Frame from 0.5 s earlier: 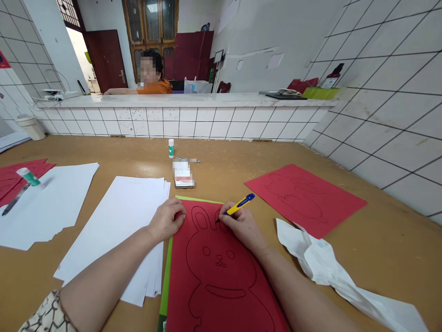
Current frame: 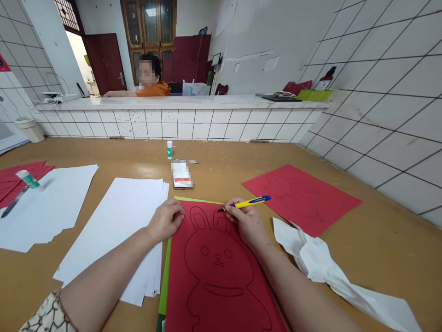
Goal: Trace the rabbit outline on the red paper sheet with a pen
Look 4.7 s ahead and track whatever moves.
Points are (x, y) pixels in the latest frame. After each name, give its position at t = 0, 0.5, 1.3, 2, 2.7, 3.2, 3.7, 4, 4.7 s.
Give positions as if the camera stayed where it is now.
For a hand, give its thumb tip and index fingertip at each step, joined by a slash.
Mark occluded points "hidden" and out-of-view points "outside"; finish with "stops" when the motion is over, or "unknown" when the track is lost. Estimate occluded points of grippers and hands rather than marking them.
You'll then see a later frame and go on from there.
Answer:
yellow and blue pen-like tool: (249, 203) (246, 205) (242, 203) (240, 204) (228, 206) (229, 206) (237, 207) (233, 205) (234, 209)
left hand: (178, 216)/(183, 218) (178, 215)/(184, 216) (187, 211)/(190, 215) (190, 217)/(190, 210) (179, 218)/(180, 210) (178, 218)/(181, 213) (182, 219)/(185, 216) stops
right hand: (226, 205)/(228, 207) (222, 202)/(225, 203) (227, 198)/(227, 196) (226, 198)/(226, 194) (219, 201)/(215, 195) (220, 201)/(215, 195) (224, 200)/(221, 196) (217, 204)/(220, 207) (218, 213)/(218, 215)

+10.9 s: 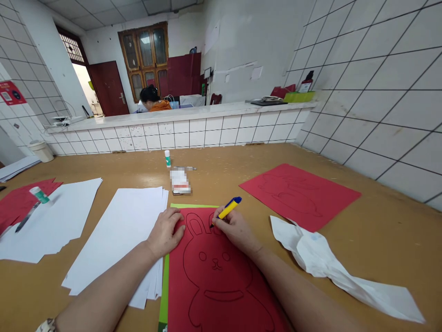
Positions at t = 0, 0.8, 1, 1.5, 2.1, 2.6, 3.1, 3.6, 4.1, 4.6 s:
yellow and blue pen-like tool: (227, 209) (227, 209) (227, 210) (227, 210) (226, 210) (226, 210) (226, 211) (238, 203) (235, 201) (233, 203)
right hand: (215, 218)/(217, 223) (215, 220)/(217, 223) (215, 220)/(218, 224) (215, 220)/(217, 223) (215, 222)/(216, 223) (216, 221)/(217, 223) (215, 222)/(217, 223) (219, 206)/(222, 208) (218, 204)/(221, 205) (217, 207)/(219, 210)

